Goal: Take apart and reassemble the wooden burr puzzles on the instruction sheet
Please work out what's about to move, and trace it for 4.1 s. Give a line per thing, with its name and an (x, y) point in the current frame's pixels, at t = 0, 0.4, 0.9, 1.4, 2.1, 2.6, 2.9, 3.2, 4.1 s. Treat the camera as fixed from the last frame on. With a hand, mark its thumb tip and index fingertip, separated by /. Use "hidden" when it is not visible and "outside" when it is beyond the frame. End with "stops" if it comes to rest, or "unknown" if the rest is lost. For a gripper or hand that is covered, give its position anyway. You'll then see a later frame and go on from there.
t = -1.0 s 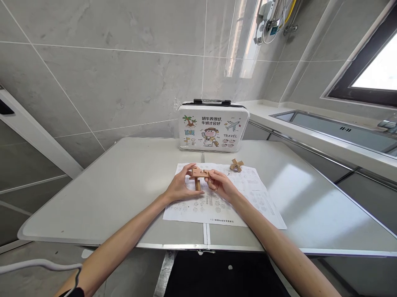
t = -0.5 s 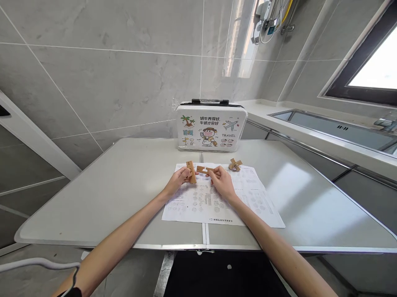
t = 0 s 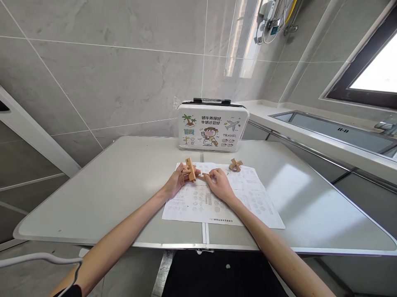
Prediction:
brown notched wooden puzzle piece: (189, 169) (191, 169) (190, 168) (193, 169) (194, 170) (200, 171) (200, 171) (200, 171) (203, 173)
brown notched wooden puzzle piece: (192, 172) (193, 172) (193, 171) (195, 174) (196, 175) (201, 178) stops
left hand: (182, 162)/(198, 168) (185, 163)/(199, 168) (185, 162)/(199, 166) (189, 165)/(202, 171) (191, 166)/(201, 170) (198, 177)/(204, 172) (199, 180)/(205, 174) (200, 184)/(204, 174) (195, 174)/(206, 174)
right hand: (206, 175)/(211, 180) (206, 177)/(211, 182) (207, 177)/(210, 179) (207, 177)/(210, 178) (207, 174)/(207, 166) (200, 183)/(196, 171) (201, 181)/(197, 172) (201, 181)/(198, 171) (204, 179)/(198, 175)

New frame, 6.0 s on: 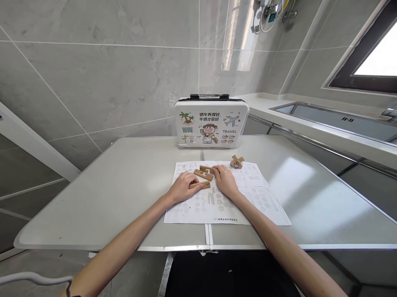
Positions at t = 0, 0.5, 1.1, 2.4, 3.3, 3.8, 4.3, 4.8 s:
brown notched wooden puzzle piece: (203, 175) (203, 177) (204, 182) (192, 173) (186, 170) (186, 170) (178, 168) (178, 168)
brown notched wooden puzzle piece: (207, 169) (203, 172) (203, 177) (191, 169) (185, 165) (185, 165) (178, 165) (178, 165)
brown notched wooden puzzle piece: (202, 186) (201, 184) (203, 188) (192, 179) (187, 174) (187, 174) (176, 173) (176, 173)
pale notched wooden puzzle piece: (237, 162) (237, 162) (237, 162) (237, 162) (235, 161) (232, 161) (199, 172) (195, 177)
left hand: (204, 185)/(199, 188) (203, 183)/(197, 182) (203, 187)/(201, 182) (198, 180)/(191, 168) (193, 176)/(186, 162) (195, 177)/(189, 163) (200, 181)/(195, 162) (200, 184)/(201, 171)
right hand: (216, 168)/(212, 170) (212, 172)/(206, 171) (209, 175)/(203, 175) (208, 177)/(202, 173) (223, 165)/(233, 158) (225, 163)/(228, 158) (206, 172)/(206, 178) (206, 173)/(202, 173)

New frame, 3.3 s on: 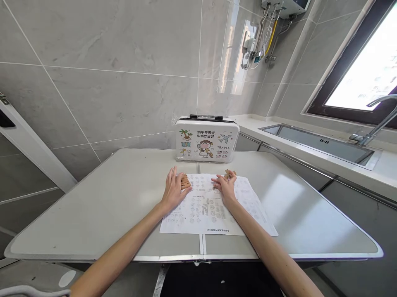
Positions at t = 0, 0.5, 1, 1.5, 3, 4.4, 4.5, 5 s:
pale notched wooden puzzle piece: (229, 175) (226, 175) (197, 183) (193, 187) (195, 186) (190, 181) (190, 182) (190, 185)
left hand: (191, 187)/(185, 174) (193, 189)/(187, 175) (198, 192)/(193, 174) (198, 195)/(199, 183) (199, 195)/(197, 184) (196, 187)/(194, 179) (198, 190)/(196, 180) (200, 195)/(198, 181)
right hand: (219, 178)/(228, 172) (220, 177)/(224, 172) (203, 184)/(203, 189) (203, 185)/(200, 185) (199, 191)/(199, 188) stops

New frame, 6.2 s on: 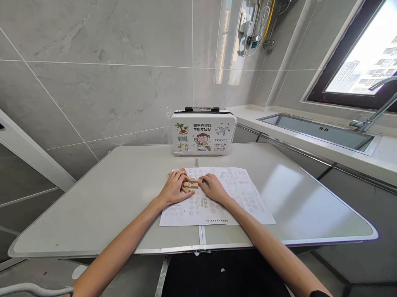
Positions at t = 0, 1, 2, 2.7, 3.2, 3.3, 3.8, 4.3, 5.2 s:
pale notched wooden puzzle piece: (185, 189) (185, 187) (174, 191) stops
pale notched wooden puzzle piece: (193, 185) (187, 184) (180, 186) stops
pale notched wooden puzzle piece: (195, 180) (187, 180) (185, 182) stops
left hand: (193, 193)/(190, 183) (192, 187)/(188, 181) (198, 202)/(189, 208) (197, 201)/(188, 207) stops
right hand: (200, 182)/(198, 181) (198, 186)/(195, 182) (198, 189)/(196, 192) stops

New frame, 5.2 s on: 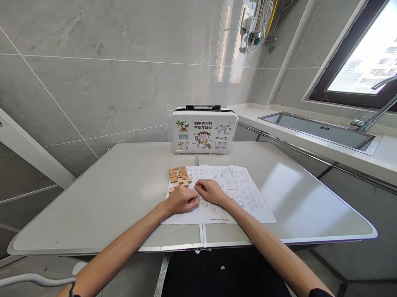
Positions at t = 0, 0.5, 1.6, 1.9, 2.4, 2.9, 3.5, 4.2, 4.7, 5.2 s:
brown notched wooden puzzle piece: (178, 173) (178, 173) (178, 173) (178, 173) (178, 173) (178, 173) (178, 173) (178, 173) (178, 173) (186, 170)
left hand: (196, 197)/(189, 203) (197, 197)/(189, 204) (196, 198)/(189, 203) (197, 197)/(188, 203) (196, 197)/(188, 202) (192, 189)/(186, 196) (178, 170)/(179, 170) (180, 174)/(178, 171) (179, 178)/(174, 176) (176, 178)/(172, 176)

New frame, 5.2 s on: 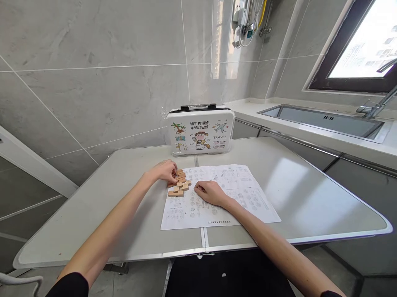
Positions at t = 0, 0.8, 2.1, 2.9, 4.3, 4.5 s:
left hand: (176, 182)/(172, 179) (179, 180)/(176, 177) (178, 174)/(174, 174) (182, 174)/(179, 173) (186, 173)/(180, 178) (186, 173)/(181, 178)

